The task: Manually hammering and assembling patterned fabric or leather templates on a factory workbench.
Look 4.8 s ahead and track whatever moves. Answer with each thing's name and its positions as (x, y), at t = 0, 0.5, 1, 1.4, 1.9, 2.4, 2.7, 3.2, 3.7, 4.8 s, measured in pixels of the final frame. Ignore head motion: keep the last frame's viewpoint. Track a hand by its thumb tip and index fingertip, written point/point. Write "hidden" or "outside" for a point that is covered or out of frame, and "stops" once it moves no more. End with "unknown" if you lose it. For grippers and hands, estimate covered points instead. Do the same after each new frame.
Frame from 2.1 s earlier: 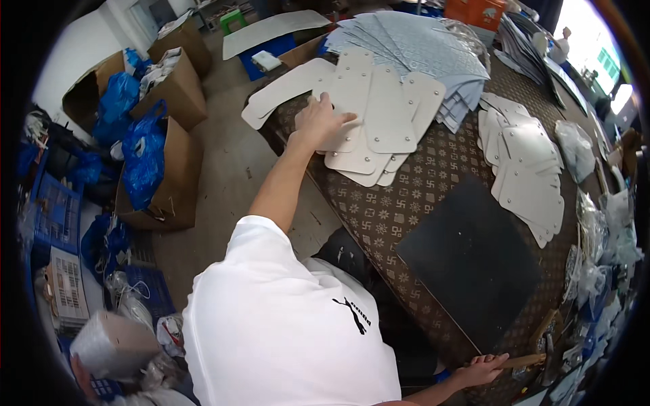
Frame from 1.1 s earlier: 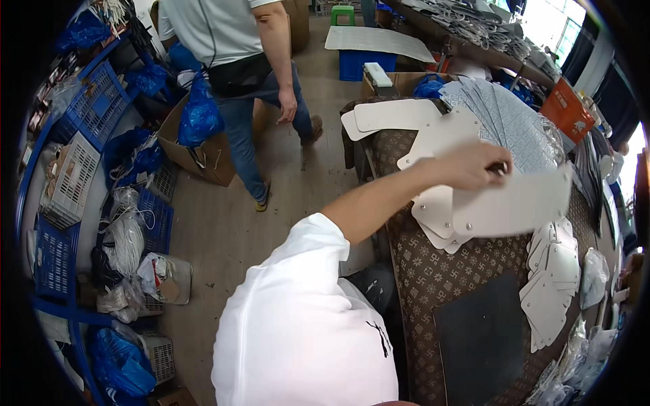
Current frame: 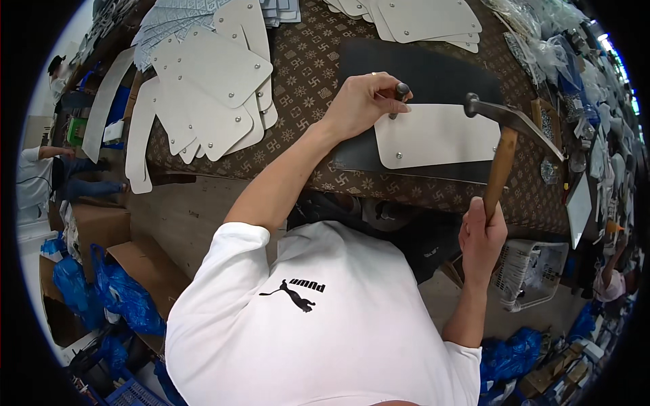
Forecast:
wooden-handled hammer: (503, 162) (523, 119) (509, 158) (506, 173) (517, 164) (527, 155) (542, 195) (549, 223) (582, 155) (547, 186)
small metal punch: (399, 97) (390, 92) (382, 56) (394, 107) (396, 108) (398, 111) (424, 88) (490, 98) (490, 100) (494, 127)
left hand: (405, 108)/(403, 97) (392, 106)/(396, 95) (391, 74)/(390, 64) (399, 114)/(401, 108) (392, 119)/(402, 112) (405, 128)/(404, 117) (424, 102)/(429, 91) (492, 103)/(495, 100) (493, 109)/(494, 105) (492, 134)/(488, 131)
right hand: (483, 199)/(477, 215) (506, 174)/(496, 180) (489, 200)/(485, 223) (480, 211)/(473, 226) (606, 261)/(580, 254) (515, 190)/(497, 210) (520, 216)/(514, 232) (523, 243)/(513, 258) (563, 190)/(554, 197) (525, 210)/(516, 230)

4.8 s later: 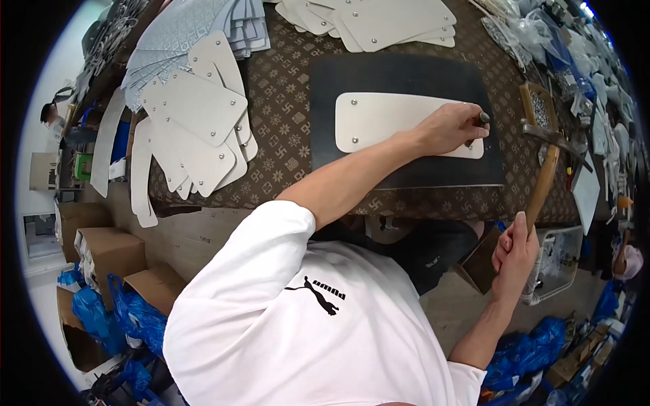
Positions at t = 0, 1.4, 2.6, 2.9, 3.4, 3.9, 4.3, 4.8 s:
wooden-handled hammer: (543, 181) (533, 140) (540, 151) (541, 159) (502, 142) (629, 133) (493, 103) (414, 145)
small metal punch: (479, 125) outside (220, 47) (273, 52) (352, 71) (365, 77) (356, 99) (368, 119)
white riveted panel: (406, 124) (401, 16) (409, 24) stops
white riveted panel: (203, 107) (203, 107) (259, 52) (417, 133) (406, 123) stops
left hand: (479, 133)/(474, 130) (360, 14)/outside (249, 58)/(241, 54) (411, 94)/(401, 80) (362, 80)/(361, 73) (371, 91)/(369, 82) (367, 109)/(367, 101) (367, 132)/(371, 126)
right hand: (521, 211)/(513, 233) (516, 154)/(506, 166) (520, 156)/(512, 169) (525, 165)/(518, 180) (485, 176)/(474, 199) (496, 122)/(473, 150) (474, 162)/(472, 195) (446, 203)/(448, 215)

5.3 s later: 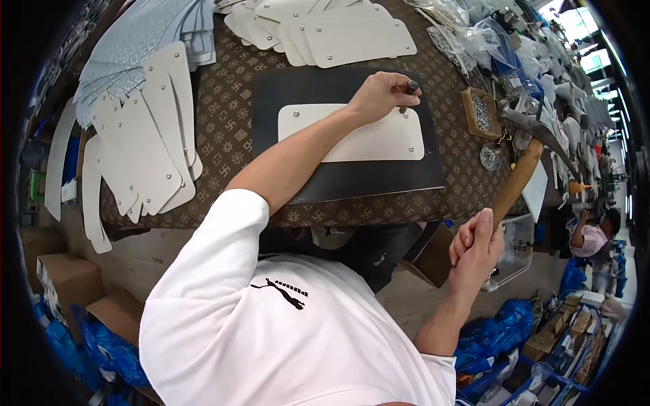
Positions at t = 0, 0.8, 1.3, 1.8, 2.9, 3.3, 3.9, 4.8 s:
wooden-handled hammer: (519, 178) (509, 155) (605, 281) (478, 153) (464, 144) (462, 143) (468, 155) (569, 202)
small metal punch: (409, 93) (417, 109) (418, 132) (392, 88) (158, 137) (117, 159) (318, 92) (288, 100)
white riveted panel: (149, 154) (149, 154) (149, 154) (149, 154) (149, 154) (137, 150) (340, 129) (340, 142)
left hand: (416, 101)/(414, 97) (424, 120)/(423, 114) (421, 145)/(424, 133) (396, 111)/(389, 91) (151, 116)/(126, 104) (132, 155)/(116, 154) (324, 102)/(320, 89) (292, 110)/(293, 100)
right hand: (491, 206)/(474, 225) (484, 189)/(476, 211) (570, 254)/(544, 262) (460, 173)/(455, 189) (443, 162)/(437, 173) (439, 163)/(434, 176) (446, 168)/(438, 181) (490, 191)/(459, 199)

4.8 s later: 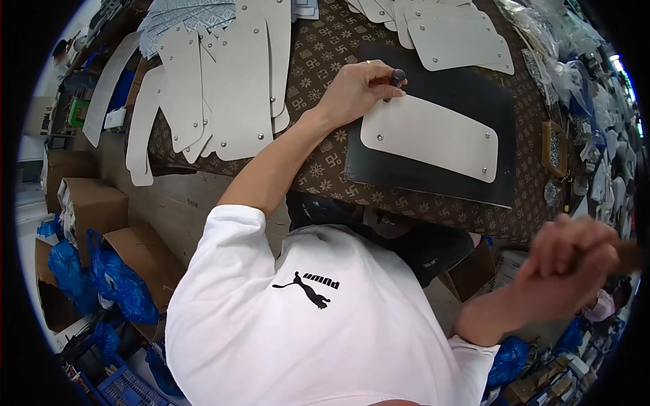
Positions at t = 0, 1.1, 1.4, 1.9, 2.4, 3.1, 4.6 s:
wooden-handled hammer: (622, 256) (453, 168) (556, 209) (606, 253) (548, 212) (524, 217) (542, 177)
small metal punch: (395, 81) (391, 130) (462, 105) (489, 126) (492, 137) (496, 164) hidden
left hand: (398, 92)/(400, 83) (394, 134)/(397, 124) (465, 116)/(467, 110) (496, 131)/(496, 125) (498, 143)/(499, 136) (497, 163)/(497, 155) (262, 94)/(220, 84)
right hand: (578, 229)/(553, 228) (452, 214)/(453, 228) (521, 240)/(504, 256) (575, 275)/(557, 279) (522, 237)/(512, 253) (508, 244)/(501, 256) (518, 180)/(511, 182)

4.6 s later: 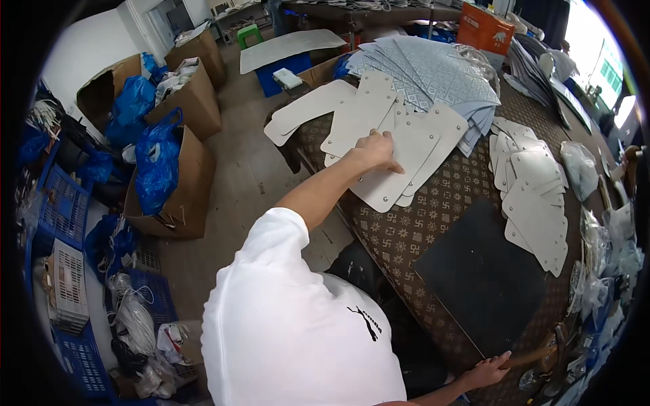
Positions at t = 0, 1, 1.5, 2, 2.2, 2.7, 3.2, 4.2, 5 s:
wooden-handled hammer: (530, 356) (528, 358) (549, 300) (519, 286) (529, 309) (483, 301) (539, 393) hidden (530, 364)
small metal punch: hidden (491, 213) (477, 228) (476, 228) (463, 245) (456, 255) (524, 294) (505, 324) (458, 233)
white riveted panel: (394, 165) (472, 279) stops
left hand: (397, 171)/(377, 140) (490, 230)/(492, 225) (473, 238)/(478, 232) (473, 239)/(477, 233) (460, 252)/(466, 250) (452, 258)/(459, 258) (520, 304)/(523, 300) (501, 330)/(503, 329) (447, 246)/(464, 224)
right hand: (511, 350)/(504, 351) (507, 360)/(492, 368) (517, 331)/(497, 340) (483, 316)/(472, 329) (492, 333)/(477, 346) (464, 338)/(455, 351) (501, 405)/outside outside (508, 361)/(493, 366)

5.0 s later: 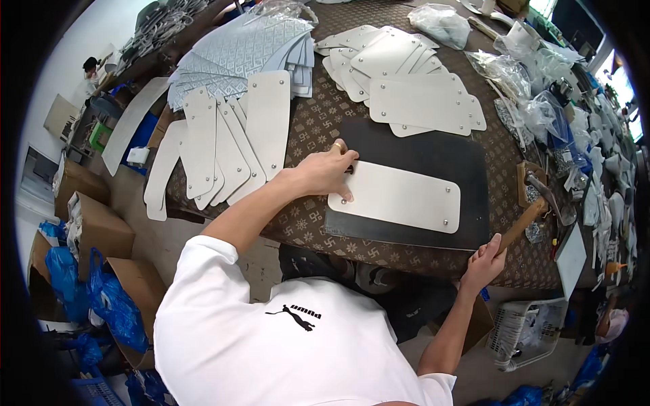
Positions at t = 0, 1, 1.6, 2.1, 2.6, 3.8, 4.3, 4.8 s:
wooden-handled hammer: (522, 223) (524, 219) (535, 266) (464, 201) (431, 169) (541, 237) (591, 229) (562, 236)
small metal punch: (350, 167) (264, 92) (406, 128) (368, 139) (377, 143) (465, 159) (464, 164) (468, 196)
white riveted panel: (396, 197) (425, 93) stops
white riveted panel: (268, 120) (284, 126) (406, 185) stops
left hand: (350, 186)/(351, 155) (281, 98)/(270, 93) (410, 140)/(409, 137) (375, 143)/(376, 136) (375, 147)/(378, 140) (467, 165)/(470, 161) (466, 174)/(468, 169) (470, 201)/(472, 197)
right hand: (497, 235)/(487, 249) (502, 228)/(492, 232) (504, 273)/(488, 284) (454, 234)/(448, 253) (421, 209)/(425, 229) (514, 265)/(497, 283) (534, 229)/(520, 241) (538, 270)/(521, 288)

